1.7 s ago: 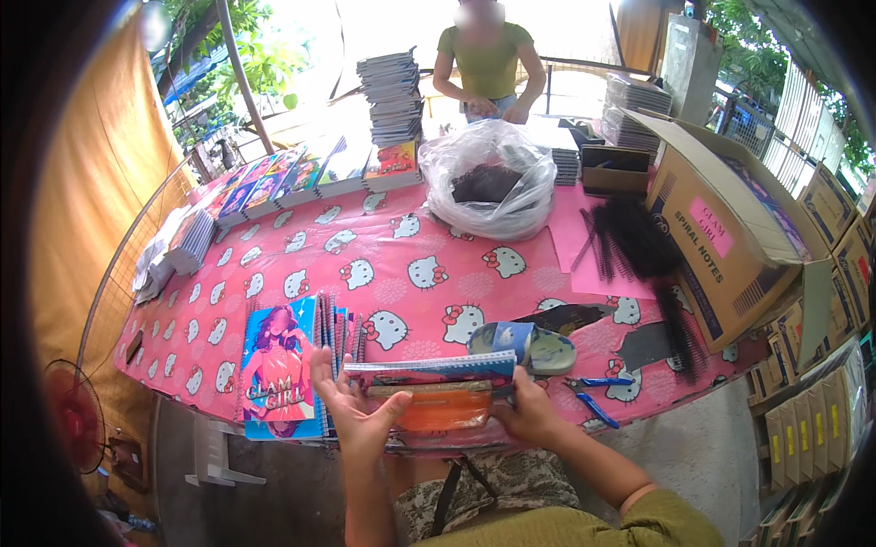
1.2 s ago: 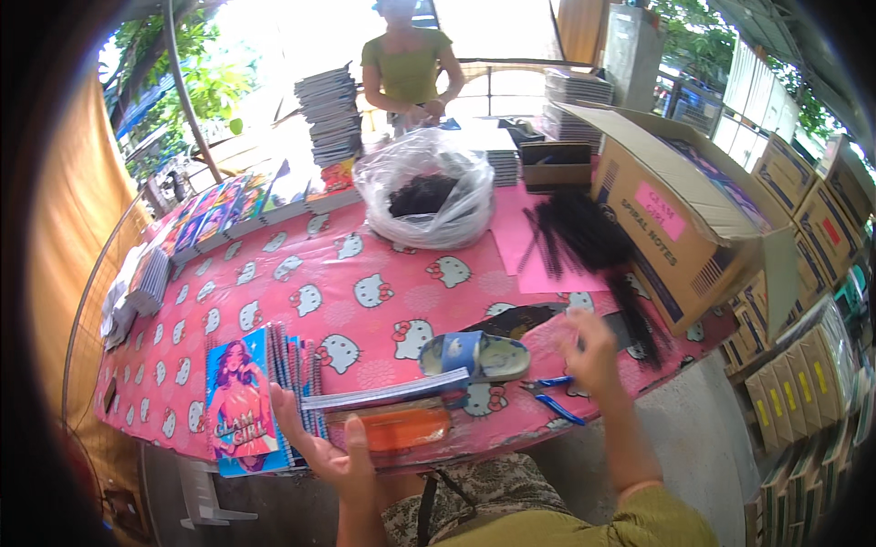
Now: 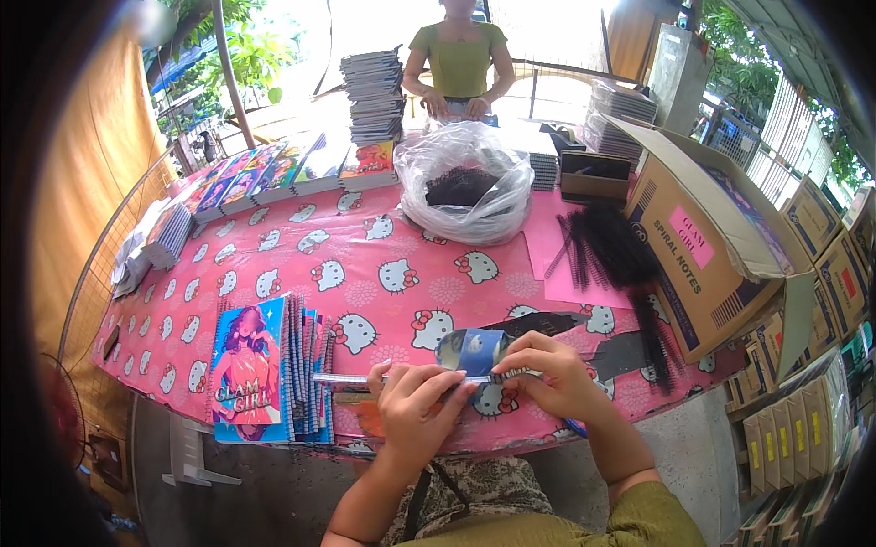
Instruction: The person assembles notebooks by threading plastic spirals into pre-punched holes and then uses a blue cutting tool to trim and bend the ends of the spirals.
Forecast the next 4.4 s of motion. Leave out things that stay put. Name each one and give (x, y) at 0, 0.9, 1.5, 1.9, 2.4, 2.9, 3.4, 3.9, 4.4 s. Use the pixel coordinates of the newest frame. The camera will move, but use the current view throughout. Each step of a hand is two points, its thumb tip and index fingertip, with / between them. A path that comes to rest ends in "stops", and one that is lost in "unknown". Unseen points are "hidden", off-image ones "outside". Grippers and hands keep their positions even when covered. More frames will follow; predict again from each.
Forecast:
Glam Girl notebook: (404, 380) (404, 387) (401, 388) (413, 384) (415, 377) (424, 377) (413, 377) (369, 374) (376, 371)
blue slipper: (482, 351) (482, 351) (559, 367) (520, 319) (506, 320) (454, 323) (398, 337) (509, 321) (509, 321)
blue cutting pliers: (576, 427) (576, 427) (576, 427) (576, 427) (576, 427) (576, 427) (576, 427) (576, 427) (511, 433)
black plastic spiral: (482, 379) (470, 390) (459, 392) (449, 384) (446, 378) (442, 376) (423, 382) (353, 375) (426, 371)
left hand: (468, 387)/(456, 379) (459, 399)/(450, 381) (462, 401)/(448, 382) (441, 389)/(410, 358) (420, 392)/(396, 373) (388, 388)/(353, 370) (357, 389)/(334, 364) (338, 397)/(308, 391) (416, 432)/(411, 426)
right hand: (507, 382)/(498, 367) (490, 379)/(501, 362) (523, 347)/(521, 335) (492, 348)/(491, 328) (470, 351)/(468, 330) (437, 353)/(434, 334) (417, 349)/(400, 325) (544, 363)/(551, 323) (512, 446)/(515, 410)

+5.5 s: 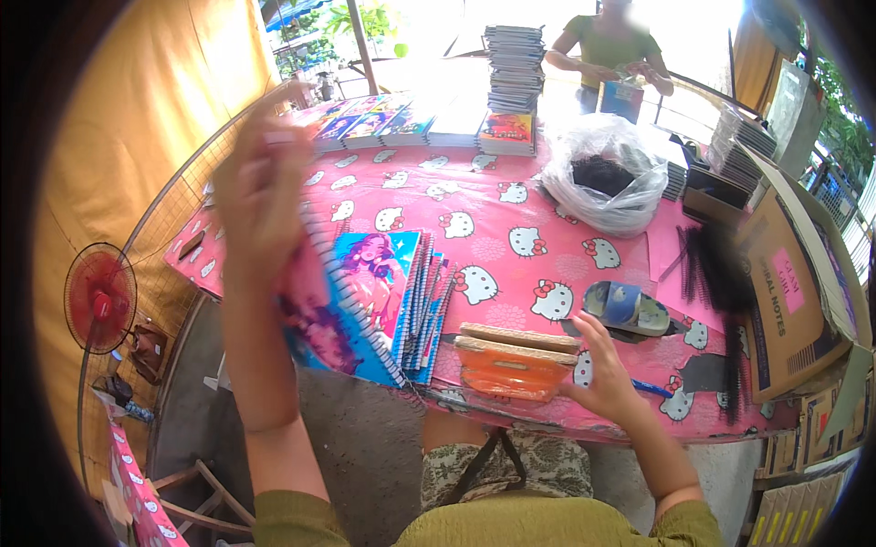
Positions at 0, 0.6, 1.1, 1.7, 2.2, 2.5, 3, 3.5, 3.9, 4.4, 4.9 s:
Glam Girl notebook: (326, 304) (381, 293) (385, 301) (377, 310) (404, 359) (510, 401) (612, 396) (374, 314) hidden hidden hidden
stack of spiral notebooks: (387, 301) (387, 301) (375, 310) (396, 315) (431, 333) (539, 359) (631, 363) (386, 331) hidden hidden hidden
orange notebook holder: (513, 365) (516, 229) stops
left hand: (267, 159)/(266, 129) (331, 250)/(317, 244) (340, 270)/(365, 287) (336, 270)/(364, 291) (364, 359)/(374, 302) (454, 395)/(486, 298) (585, 312)/(594, 288) (338, 275)/(363, 280) unknown
right hand: (555, 386)/(572, 334) (529, 236)/(549, 202) (426, 270)/(406, 299) (407, 294)/(398, 304) (460, 358)/(473, 307) (545, 441)/(580, 370) (606, 479)/(674, 405) (416, 306)/(444, 314) (494, 387)/(523, 344) (601, 469)/(600, 465) (677, 531)/(699, 525)

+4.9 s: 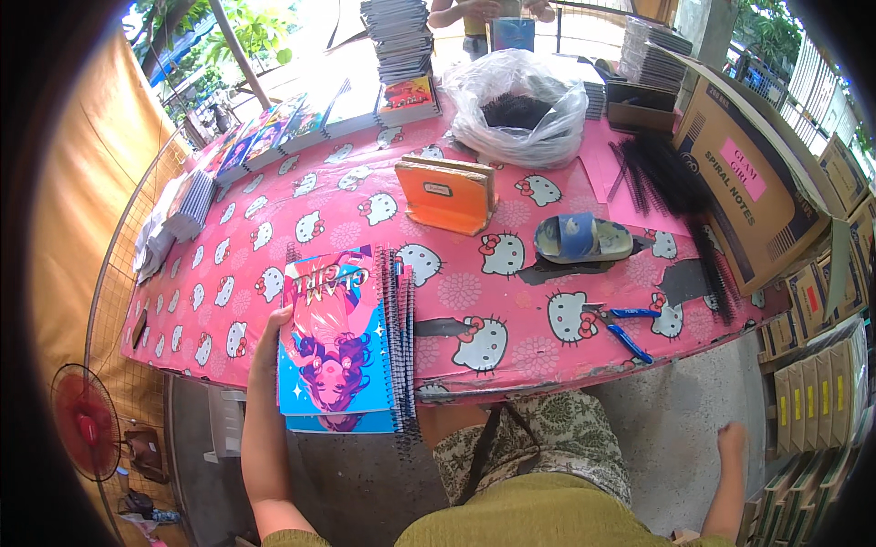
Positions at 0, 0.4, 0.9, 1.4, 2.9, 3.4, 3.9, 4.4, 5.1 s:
Glam Girl notebook: hidden hidden (345, 334) (349, 345) (560, 393) (572, 393) (576, 390) (570, 389) (584, 318)
stack of spiral notebooks: hidden hidden (352, 343) (354, 350) (621, 343) (616, 344) (619, 341) (617, 344) (588, 288)
right hand: (706, 442)/(726, 430) (613, 378)/(620, 343) (477, 337)/(484, 305) (376, 311)/(399, 314) (582, 441)/(629, 369) (570, 442)/(600, 378) (579, 447)/(594, 395) (571, 440)/(574, 412) (617, 346)/(646, 269)

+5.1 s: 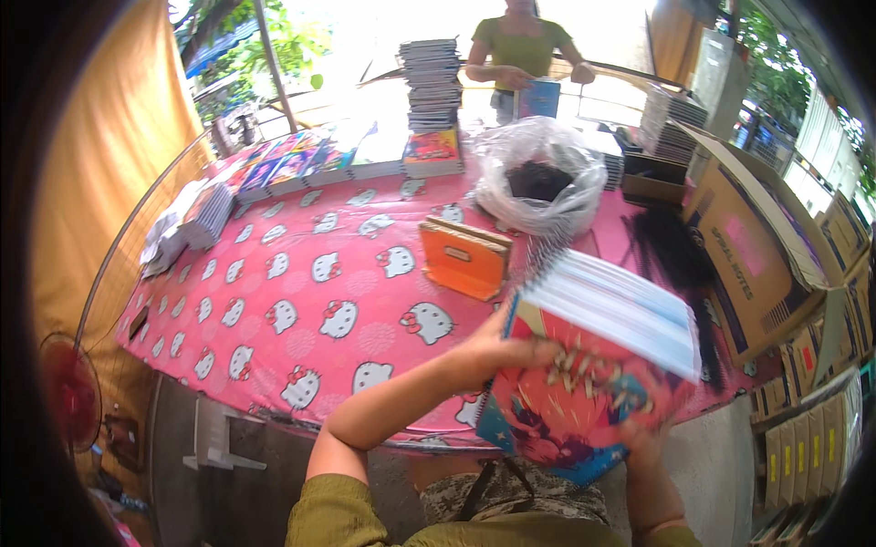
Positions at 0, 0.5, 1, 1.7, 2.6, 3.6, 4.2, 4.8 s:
Glam Girl notebook: (582, 390) (315, 344) (316, 345) (304, 345) stops
stack of spiral notebooks: (589, 362) (322, 350) (327, 353) (319, 351) stops
blue cutting pliers: (654, 367) (654, 367) (590, 381) (447, 397) (376, 396) (385, 398) (398, 399) (393, 400)
left hand: (543, 350)/(550, 295) (293, 283)/(308, 290) (286, 288)/(294, 299) (358, 419)/(331, 414) (350, 418)/(336, 419) (357, 418)/(340, 423) (354, 417)/(333, 417) (365, 419)/(344, 417)
right hand: (610, 418)/(645, 348) (345, 307)/(368, 300) (603, 350)/(622, 311) (455, 407)/(456, 374) (380, 410)/(406, 378) (387, 412)/(413, 382) (399, 414)/(419, 382) (396, 409)/(412, 378)

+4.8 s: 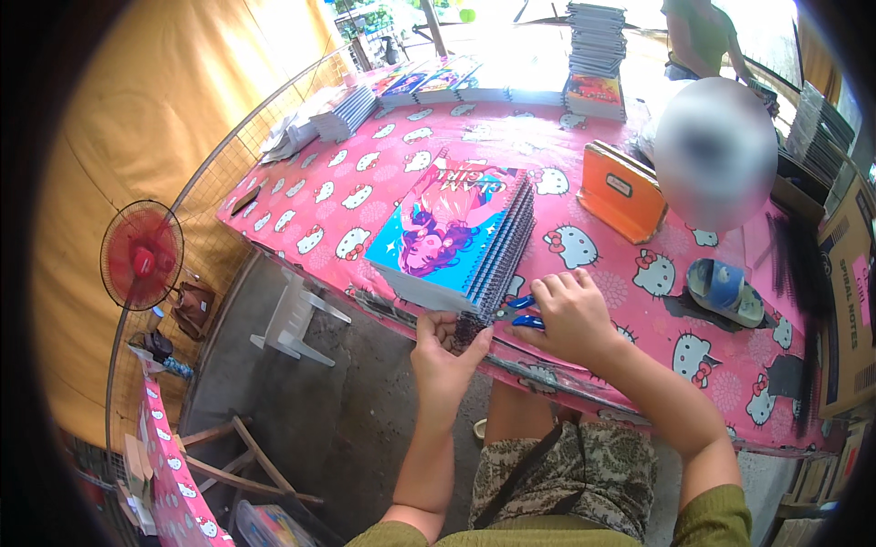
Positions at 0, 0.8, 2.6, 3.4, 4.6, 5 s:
blue cutting pliers: (520, 312) (529, 318) (590, 299) (538, 319) (526, 307) (532, 311)
left hand: (480, 326)/(456, 318) (481, 332)/(454, 323) (687, 149)/(680, 151) (534, 244)/(526, 194) (511, 257)/(522, 245) (508, 267)/(512, 263)
right hand: (516, 326)/(544, 298) (524, 333)/(550, 305) (603, 249)/(566, 277) (540, 335)/(545, 301) (519, 318)/(525, 301) (530, 332)/(532, 289)

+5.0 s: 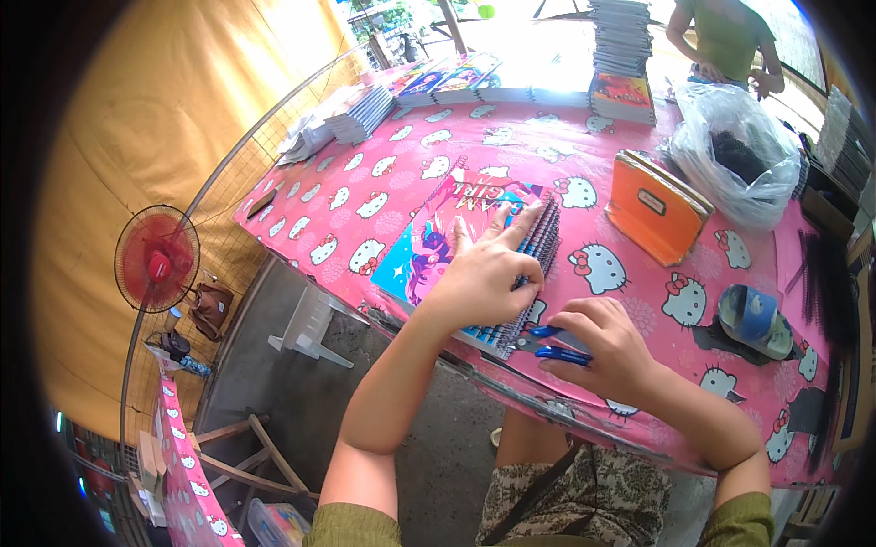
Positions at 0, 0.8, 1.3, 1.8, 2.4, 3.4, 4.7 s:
left hand: (529, 294)/(533, 288) (550, 315)/(522, 301) stops
right hand: (548, 366)/(553, 321) (537, 360)/(546, 339) (540, 366)/(549, 325) (547, 371)/(555, 331) (546, 371)/(558, 333) (541, 368)/(552, 336) (538, 363)/(557, 359)

